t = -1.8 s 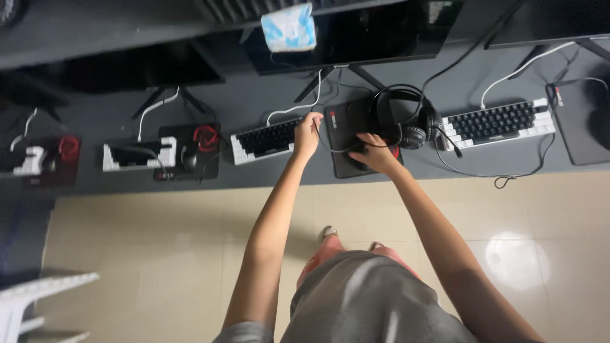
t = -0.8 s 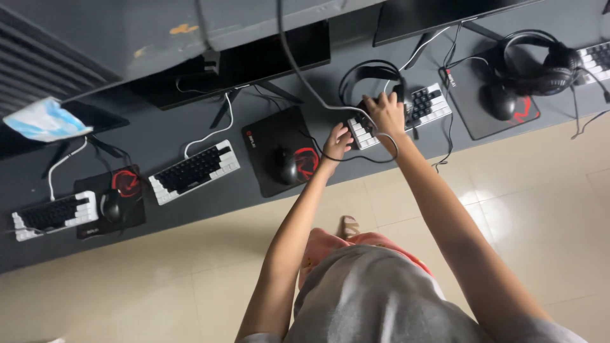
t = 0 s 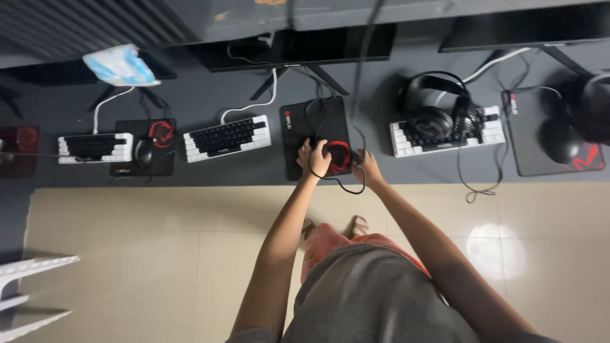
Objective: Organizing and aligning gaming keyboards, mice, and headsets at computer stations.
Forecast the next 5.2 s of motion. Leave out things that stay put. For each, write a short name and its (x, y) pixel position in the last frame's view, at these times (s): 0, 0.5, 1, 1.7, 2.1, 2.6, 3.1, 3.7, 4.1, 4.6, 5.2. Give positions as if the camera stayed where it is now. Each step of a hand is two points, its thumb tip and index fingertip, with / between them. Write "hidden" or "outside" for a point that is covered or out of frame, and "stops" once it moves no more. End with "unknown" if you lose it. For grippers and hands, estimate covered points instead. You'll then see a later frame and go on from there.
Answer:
black mouse pad with red logo: (316, 137) (314, 137) (327, 137) (325, 145) (329, 144) (321, 141) (328, 144) stops
black wired mouse: (316, 152) (316, 152) (318, 148) (326, 146) (326, 146) (326, 146) (326, 146) (325, 150) (331, 149) (331, 149) (326, 151)
left hand: (330, 154)/(325, 141) (323, 170)/(308, 142) (324, 168)/(315, 138) (290, 145)/(280, 132) (296, 145)/(292, 144) (291, 169)/(287, 162) (291, 169)/(289, 162) (322, 163)/(314, 145) (309, 163)/(300, 151) (296, 170)/(288, 164) (330, 160)/(320, 141)
right hand: (352, 167)/(354, 148) (337, 171)/(338, 167) (377, 144)/(379, 143) (347, 178)/(353, 171) (359, 173)/(362, 166) (367, 146)/(368, 133) (372, 158)/(371, 147) (339, 164)/(341, 148) (354, 156)/(353, 152) (368, 151)/(371, 147) (339, 166)/(345, 152)

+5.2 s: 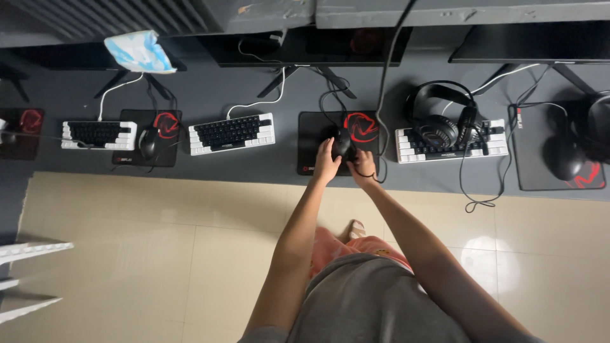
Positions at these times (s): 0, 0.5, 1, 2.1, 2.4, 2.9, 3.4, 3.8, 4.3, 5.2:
black mouse pad with red logo: (338, 143) (338, 143) (355, 138) (381, 130) (381, 130) (381, 130) (381, 130) (381, 130) (381, 130) (421, 133)
black wired mouse: (340, 144) (344, 144) (362, 124) stops
black and white keyboard: (232, 133) (232, 133) (232, 133) (279, 123) (277, 124) (280, 125) (314, 125) (314, 128) (316, 127) (349, 132)
left hand: (340, 156)/(332, 136) (340, 157)/(337, 135) (321, 164)/(311, 152) (280, 145)/(267, 134) (266, 146)/(244, 139) (259, 148)/(250, 145) (287, 143)/(283, 135) (284, 145)/(280, 136) (288, 152)/(280, 143) (350, 163)/(344, 157)
right hand: (349, 163)/(356, 149) (345, 166)/(352, 154) (392, 167)/(401, 155) (324, 137)/(332, 121) (322, 133)/(335, 116) (338, 130)/(339, 128) (372, 143)/(373, 140) (365, 146)/(374, 139) (362, 148)/(373, 138) (427, 158)/(428, 163)

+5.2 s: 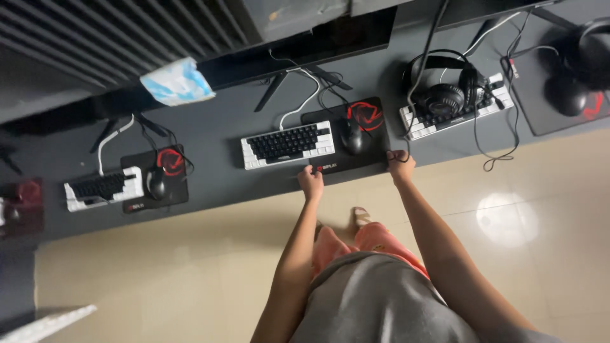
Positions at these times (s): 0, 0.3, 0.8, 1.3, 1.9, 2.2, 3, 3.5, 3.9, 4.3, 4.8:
black gaming headset: (442, 86) (442, 86) (442, 86) (442, 86) (442, 86) (442, 86) (340, 107) (342, 109) (393, 96) (469, 4) outside
black mouse pad with red logo: (347, 136) (359, 138) (356, 140) (345, 141) (206, 171) stops
left hand: (317, 170)/(311, 165) (319, 172)/(311, 167) (320, 177)/(311, 169) (313, 179)/(305, 170) (309, 174)/(307, 166) (366, 183)/(369, 178) (349, 124)/(326, 117) (344, 147)/(323, 124) (377, 147)/(354, 106) (433, 103)/(391, 27) outside
right hand: (388, 151)/(391, 155) (387, 151)/(386, 155) (387, 146)/(390, 147) (388, 153)/(390, 149) (378, 156)/(385, 144) (385, 155)/(383, 148) (356, 130)/(360, 102) (348, 148)/(371, 107) (387, 148)/(431, 104) (443, 97)/(555, 14) outside

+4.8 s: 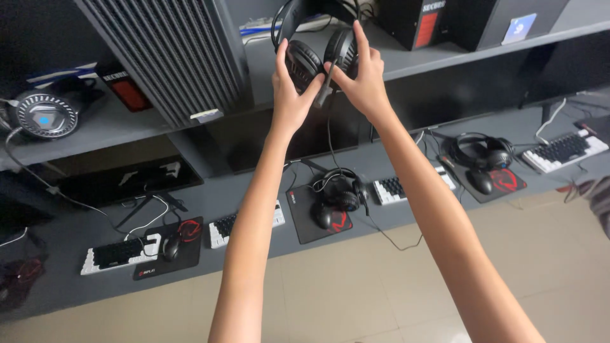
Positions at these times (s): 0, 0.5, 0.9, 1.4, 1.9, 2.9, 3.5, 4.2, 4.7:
black gaming headset: (317, 46) (310, 49) (307, 43) (259, 97) stops
black gaming headset: (339, 191) (339, 191) (339, 191) (339, 191) (339, 191) (328, 198) (327, 214) (381, 192) (373, 183)
black and white keyboard: (246, 225) (246, 225) (246, 225) (246, 225) (235, 237) (208, 248) stops
left hand: (322, 78)/(283, 40) (310, 70)/(270, 37) (302, 74)/(267, 44) (282, 185)/(283, 178) (249, 242)/(241, 231) (298, 246)/(299, 236) (338, 237)/(324, 225) (387, 209)/(373, 198) (364, 215)/(354, 201)
right hand: (328, 69)/(360, 22) (320, 61)/(346, 22) (330, 63)/(351, 30) (290, 187)/(285, 172) (284, 235)/(285, 221) (339, 220)/(341, 209) (342, 232)/(353, 215) (398, 208)/(406, 199) (380, 202)/(386, 181)

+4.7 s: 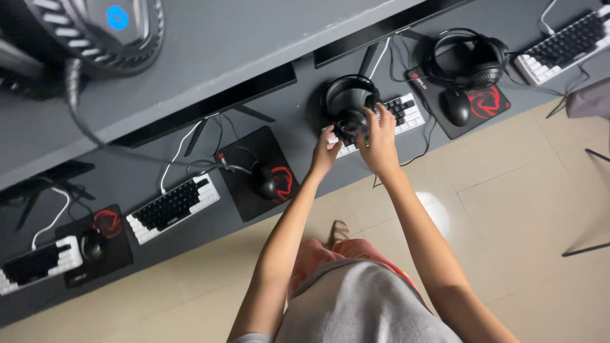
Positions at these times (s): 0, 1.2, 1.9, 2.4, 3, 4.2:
black gaming headset: (351, 107) (329, 130) stops
black mouse pad with red logo: (255, 173) (247, 178) (267, 185) (268, 178) (263, 172) (241, 177)
left hand: (341, 142)/(330, 125) (247, 196)/(231, 193) (297, 209)/(299, 215) (256, 198)/(240, 189) (253, 189)/(248, 189) (260, 198)/(254, 188)
right hand: (359, 133)/(366, 108) (286, 197)/(285, 193) (316, 182)/(319, 167) (324, 176)/(324, 166) (322, 166)/(321, 156) (282, 175)/(290, 154)

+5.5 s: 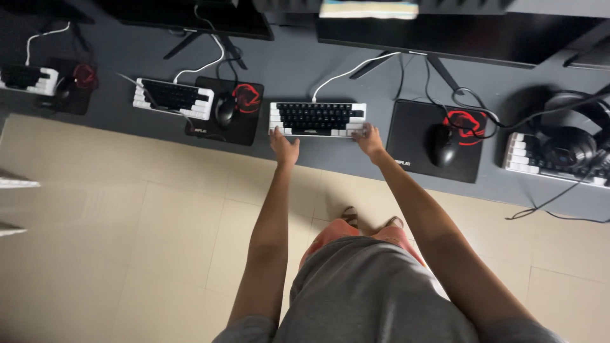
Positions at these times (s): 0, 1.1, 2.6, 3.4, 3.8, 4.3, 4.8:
black gaming headset: (572, 131) (572, 131) (572, 131) (572, 131) (572, 131) (413, 82) (386, 82)
black and white keyboard: (317, 119) (340, 123) (343, 126) (335, 101) stops
left hand: (298, 137)/(277, 124) (298, 137)/(293, 129) (304, 144)/(294, 132) (393, 157)/(397, 150) (414, 133)/(410, 111) (386, 120)/(372, 85) (360, 126)/(347, 96)
right hand: (351, 133)/(363, 123) (385, 135)/(390, 133) (378, 147)/(393, 139) (419, 173)/(416, 162) (444, 149)/(451, 137) (388, 118)/(396, 91) (359, 123)/(368, 94)

